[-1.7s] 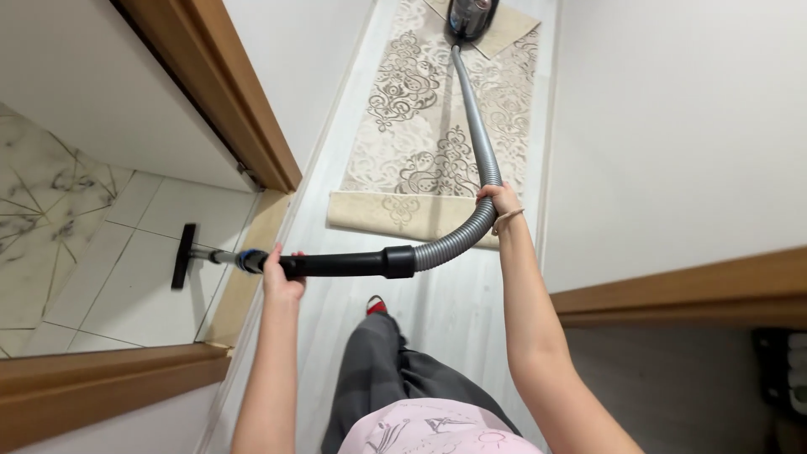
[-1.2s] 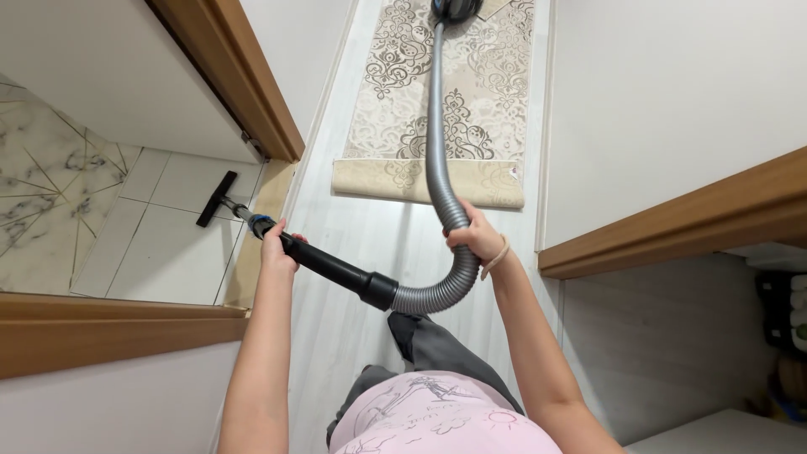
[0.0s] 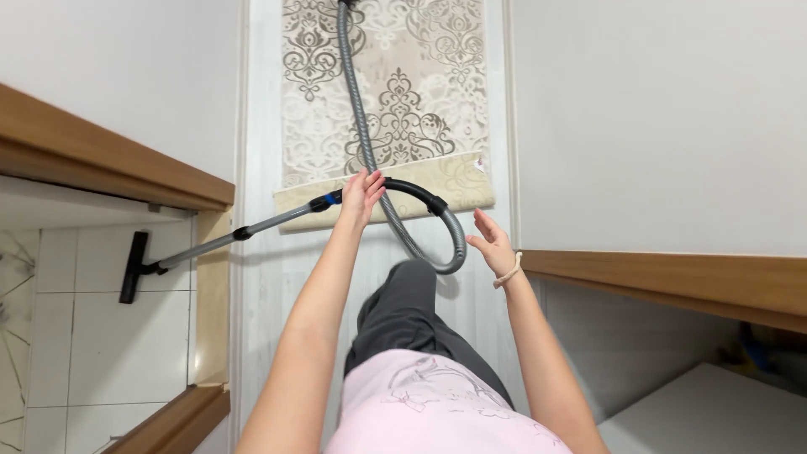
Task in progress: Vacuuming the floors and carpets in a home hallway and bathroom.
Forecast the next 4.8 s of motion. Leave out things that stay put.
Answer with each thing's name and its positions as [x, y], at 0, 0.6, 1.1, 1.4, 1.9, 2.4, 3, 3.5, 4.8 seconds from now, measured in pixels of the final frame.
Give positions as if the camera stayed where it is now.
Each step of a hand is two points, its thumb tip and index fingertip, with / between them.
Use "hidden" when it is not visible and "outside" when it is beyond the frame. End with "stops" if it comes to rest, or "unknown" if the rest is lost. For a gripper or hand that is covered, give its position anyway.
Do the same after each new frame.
left hand: [362, 168]/[367, 170] [420, 123]/[421, 129] outside outside outside outside outside outside outside
right hand: [467, 238]/[476, 209] [488, 125]/[493, 96] outside outside outside outside outside outside outside

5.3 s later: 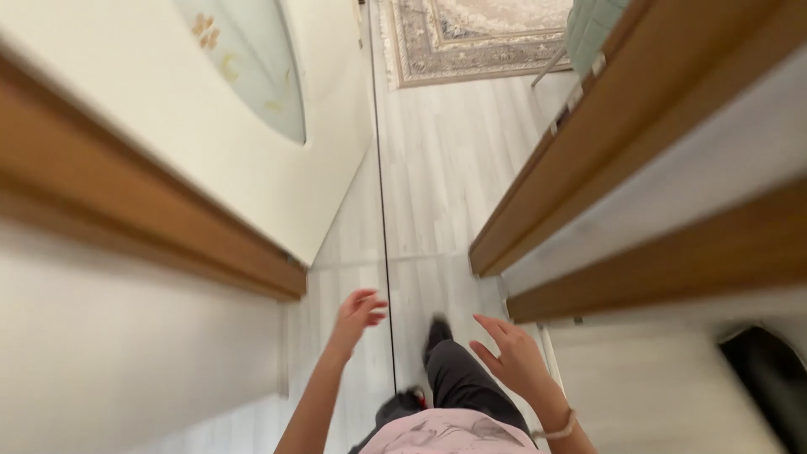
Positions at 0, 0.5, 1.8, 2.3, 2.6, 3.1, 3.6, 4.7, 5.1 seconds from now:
left hand: [372, 297]/[376, 293] [378, 142]/[381, 150] outside outside outside outside outside outside outside
right hand: [472, 343]/[476, 317] [452, 94]/[457, 81] outside outside outside outside outside outside outside

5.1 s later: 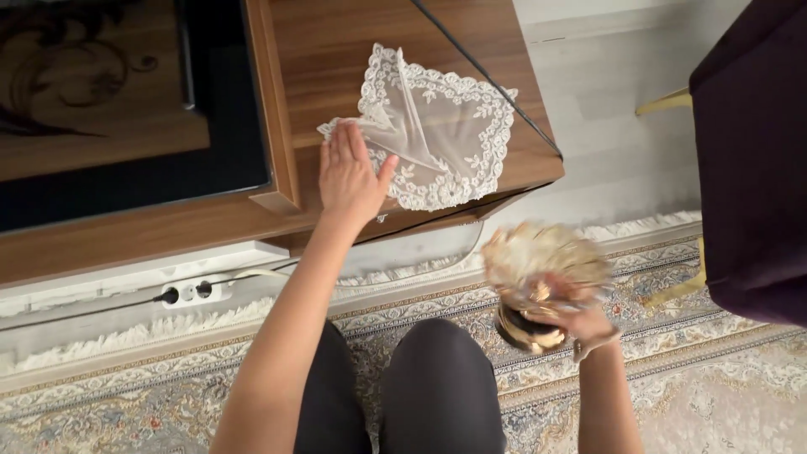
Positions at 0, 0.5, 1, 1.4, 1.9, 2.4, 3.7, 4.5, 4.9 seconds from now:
amber glass pedestal bowl: [542, 277] [446, 85] [450, 63] [398, 109] [393, 41] [399, 45] [417, 28] [431, 38] [431, 38]
white lace doily: [426, 130] [392, 158] [395, 103] [377, 69] [377, 69] [395, 138] [402, 98] [421, 103] [421, 103]
left hand: [393, 154]/[345, 119] [393, 93]/[376, 71] [372, 44]/[359, 19] [392, 163]/[354, 108] [396, 82]/[386, 52] [393, 185]/[325, 109] [344, 29]/[324, 4] [326, 303]/[323, 301] [219, 284]/[243, 271]
right hand: [539, 294]/[539, 258] [423, 128]/[430, 102] [437, 96]/[444, 54] [390, 159]/[386, 124] [383, 85]/[382, 60] [394, 85]/[396, 61] [433, 61]/[439, 35] [315, 276]/[308, 259] [238, 277]/[228, 264]

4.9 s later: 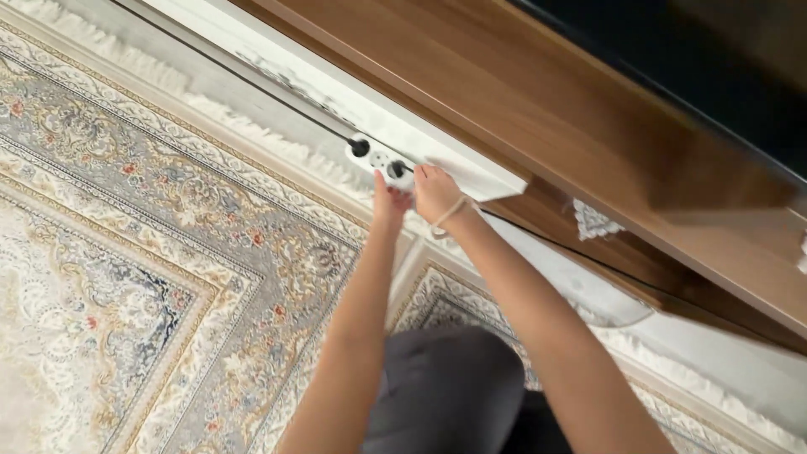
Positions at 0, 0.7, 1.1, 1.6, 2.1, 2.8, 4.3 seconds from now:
black vacuum power cord with plug: [358, 148] [343, 154] [336, 147] [226, 164] [250, 279] stops
white power strip: [382, 163] [366, 170] [369, 167] [397, 197] [558, 334] [671, 371] hidden
left hand: [376, 171]/[399, 175] [352, 155]/[349, 151] [343, 145]/[352, 149] [246, 163]/[249, 165] [526, 296]/[520, 276] outside/[805, 393] [530, 418]/[513, 407]
right hand: [416, 188]/[416, 168] [381, 199]/[391, 175] [374, 187]/[388, 154] [409, 230]/[426, 192] [541, 365]/[560, 319] [663, 367]/[669, 345] [564, 403]/[553, 380]

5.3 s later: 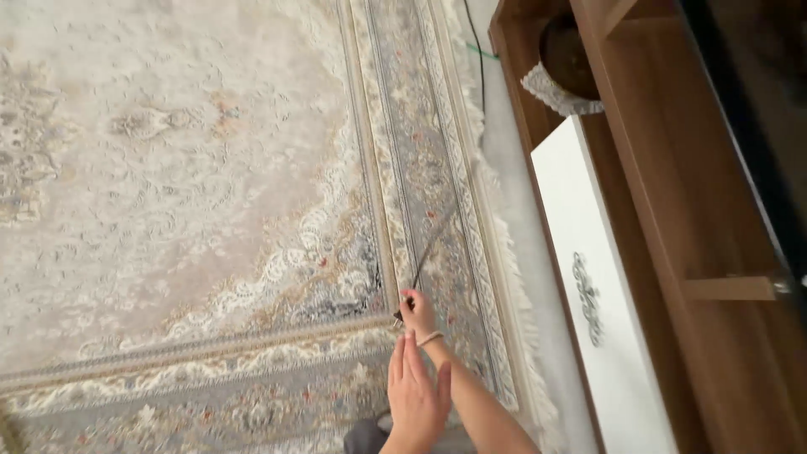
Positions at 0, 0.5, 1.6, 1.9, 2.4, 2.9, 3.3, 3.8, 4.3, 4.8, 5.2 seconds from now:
black vacuum power cord with plug: [405, 308] [604, 354] hidden outside outside outside outside outside outside outside outside
left hand: [445, 365]/[408, 335] [410, 375]/[389, 356] unknown
right hand: [403, 300]/[404, 291] [519, 348]/[497, 296] outside outside outside outside outside outside outside outside outside

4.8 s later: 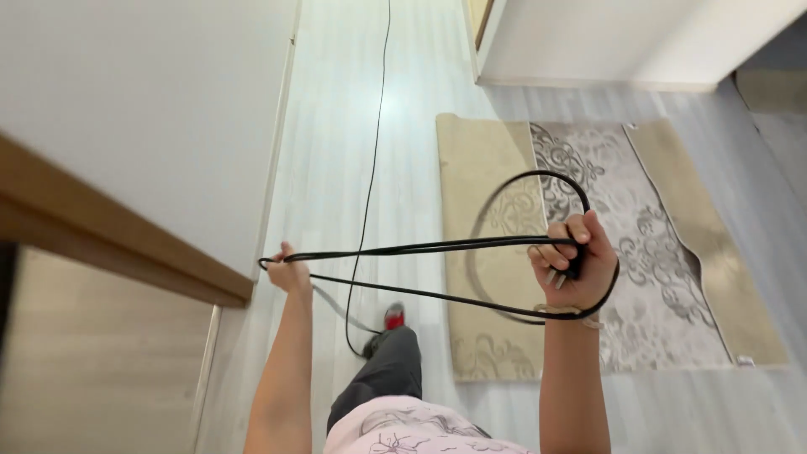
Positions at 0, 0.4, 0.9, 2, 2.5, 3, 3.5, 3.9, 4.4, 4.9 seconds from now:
black vacuum power cord with plug: [504, 259] [497, 122] [479, 56] outside outside outside outside outside outside outside
left hand: [282, 240]/[287, 255] [324, 139]/[343, 154] [395, 60]/[405, 68] outside outside outside outside outside outside outside
right hand: [589, 214]/[584, 241] [551, 65]/[546, 81] [511, 8]/[510, 14] outside outside outside outside outside outside outside

